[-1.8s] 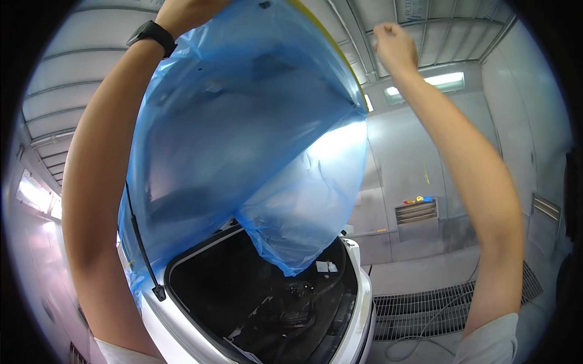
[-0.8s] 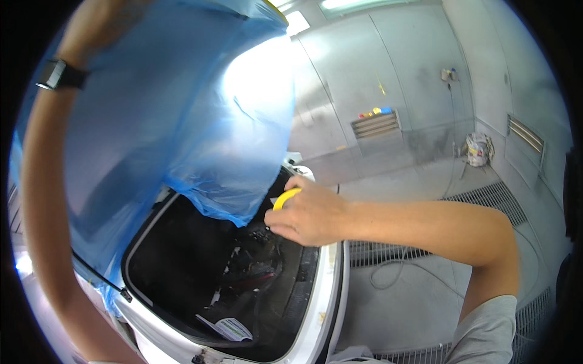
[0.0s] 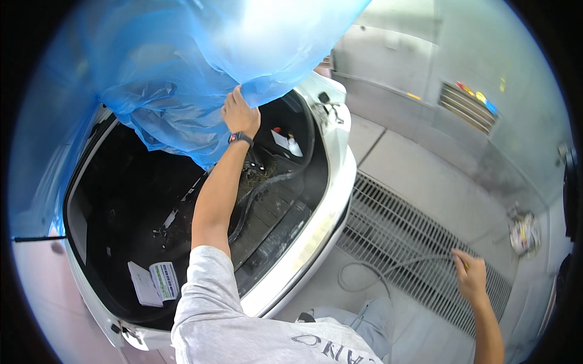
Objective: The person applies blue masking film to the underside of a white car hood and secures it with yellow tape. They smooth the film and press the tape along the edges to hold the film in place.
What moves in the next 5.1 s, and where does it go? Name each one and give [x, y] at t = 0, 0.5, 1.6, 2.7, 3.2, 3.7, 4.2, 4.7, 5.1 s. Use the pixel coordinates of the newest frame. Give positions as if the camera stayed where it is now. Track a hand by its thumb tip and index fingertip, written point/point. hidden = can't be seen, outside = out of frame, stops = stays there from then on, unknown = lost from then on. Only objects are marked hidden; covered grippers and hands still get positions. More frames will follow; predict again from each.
blue masking film: [173, 68] [128, 38] [90, 64] [162, 57] [166, 49] [172, 36] outside outside outside
yellow masking tape roll: hidden hidden [238, 33] [235, 14] outside [230, 6] [227, 23] [225, 20] [261, 31]
left hand: [255, 102]/[239, 84] [199, 37]/[197, 35] [208, 51]/[206, 50] [229, 43]/[217, 43] [228, 40]/[226, 48] [244, 26]/[243, 27] [234, 6]/[231, 4] outside [267, 31]/[261, 23]
right hand: [458, 258]/[455, 252] [432, 141]/[429, 142] [243, 43]/[234, 40] [236, 29]/[235, 26] [232, 14]/[231, 12] [234, 21]/[234, 19] [235, 34]/[233, 33] [232, 30]/[229, 28] [266, 39]/[271, 39]

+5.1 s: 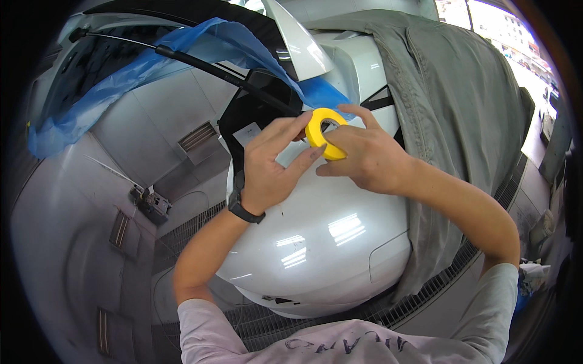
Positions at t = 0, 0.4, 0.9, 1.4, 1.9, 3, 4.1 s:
blue masking film: [173, 53] [173, 53] [173, 53] [173, 53] [163, 63] [163, 67] [136, 66]
yellow masking tape roll: [327, 133] [327, 107] [359, 96] [384, 89] [404, 85] [345, 64] [398, 15]
left hand: [310, 146]/[308, 117] [256, 121]/[255, 123] [297, 88]/[303, 66] [319, 106]/[324, 76] [320, 38]/[317, 34] [326, 37]/[312, 38] [324, 41]/[313, 18]
right hand: [343, 162]/[324, 171] [318, 127]/[305, 114] [313, 50]/[312, 46] [356, 17]/[353, 21] [399, 79]/[395, 77] [342, 69]/[342, 49] [398, 16]/[390, 9]

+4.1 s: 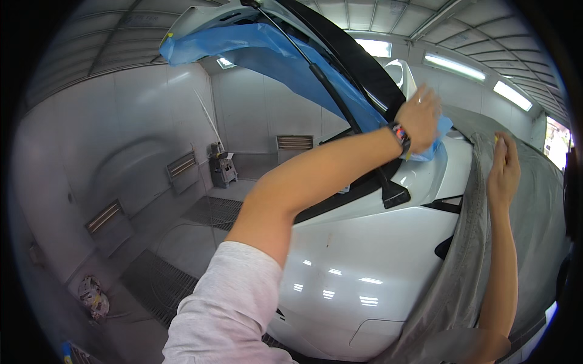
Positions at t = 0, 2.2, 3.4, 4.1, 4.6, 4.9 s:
blue masking film: [287, 64] [270, 74] [287, 80] [287, 80] [307, 72] [304, 67]
yellow masking tape roll: [497, 139] hidden [456, 124] [458, 116] [458, 111] [443, 85]
left hand: [435, 134]/[436, 109] [218, 52]/[216, 46] [377, 125]/[382, 117] [418, 144]/[424, 119] [413, 167]/[420, 154] [420, 160]/[421, 153]
right hand: [496, 140]/[494, 130] outside [433, 145]/[436, 140] [448, 117]/[451, 109] [435, 122]/[442, 117] [430, 105]/[430, 102]

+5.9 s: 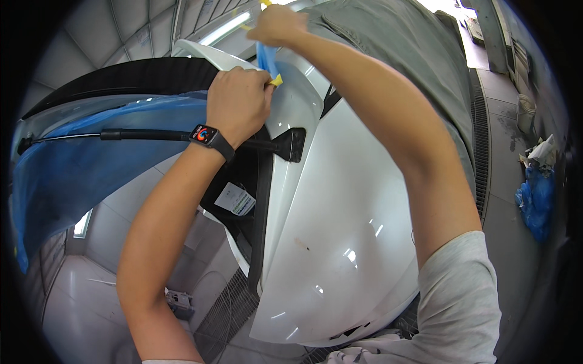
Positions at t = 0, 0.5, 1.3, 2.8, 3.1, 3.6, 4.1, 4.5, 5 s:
blue masking film: [105, 153] [91, 156] [79, 160] [79, 160] [76, 161] stops
yellow masking tape roll: [267, 5] [308, 30] [329, 3] hidden hidden hidden hidden hidden hidden
left hand: [270, 87]/[264, 84] [243, 89]/[236, 86] [208, 58]/[202, 44] unknown
right hand: [256, 36]/[265, 29] [305, 57]/[315, 54] [303, 24]/[305, 10] unknown

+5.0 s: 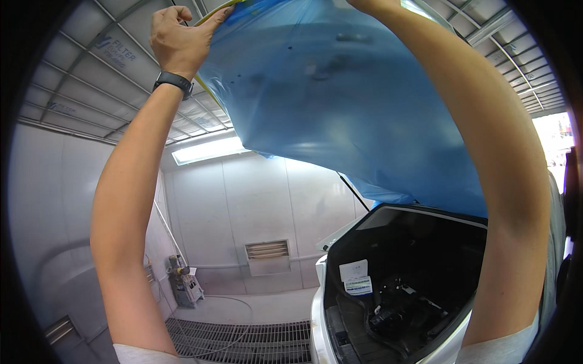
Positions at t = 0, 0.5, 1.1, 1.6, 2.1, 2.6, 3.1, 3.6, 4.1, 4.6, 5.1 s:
blue masking film: [346, 105] [345, 104] [345, 104] [345, 104] [345, 104] [345, 104] [345, 104] [345, 104] [345, 104] [379, 111] [386, 111]
yellow masking tape roll: hidden [279, 32] hidden hidden hidden hidden hidden hidden hidden hidden [479, 36]
left hand: [219, 9]/[193, 9] [244, 46]/[240, 19] [207, 27]/[201, 26] [214, 20]/[207, 21] [208, 19]/[188, 25] outside/[232, 0] outside outside outside [401, 12]/[389, 4] outside
right hand: outside [301, 69]/[282, 71] outside outside outside outside outside outside [414, 14]/[422, 12] [448, 44]/[448, 47] [442, 32]/[442, 31]

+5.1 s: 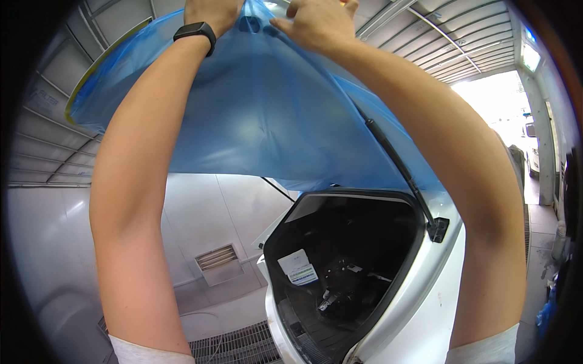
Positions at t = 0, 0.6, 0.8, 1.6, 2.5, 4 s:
yellow masking tape roll: [344, 2] [329, 8] [333, 8] [346, 9] hidden [301, 11]
left hand: outside [241, 16]/outside [248, 26]/outside [250, 30]/outside [257, 20]/outside outside
right hand: [291, 14]/[296, 12] [295, 31]/[297, 30] [280, 20]/[289, 19] [324, 35]/[317, 27] [302, 12]/[313, 11] [294, 26]/[292, 19]

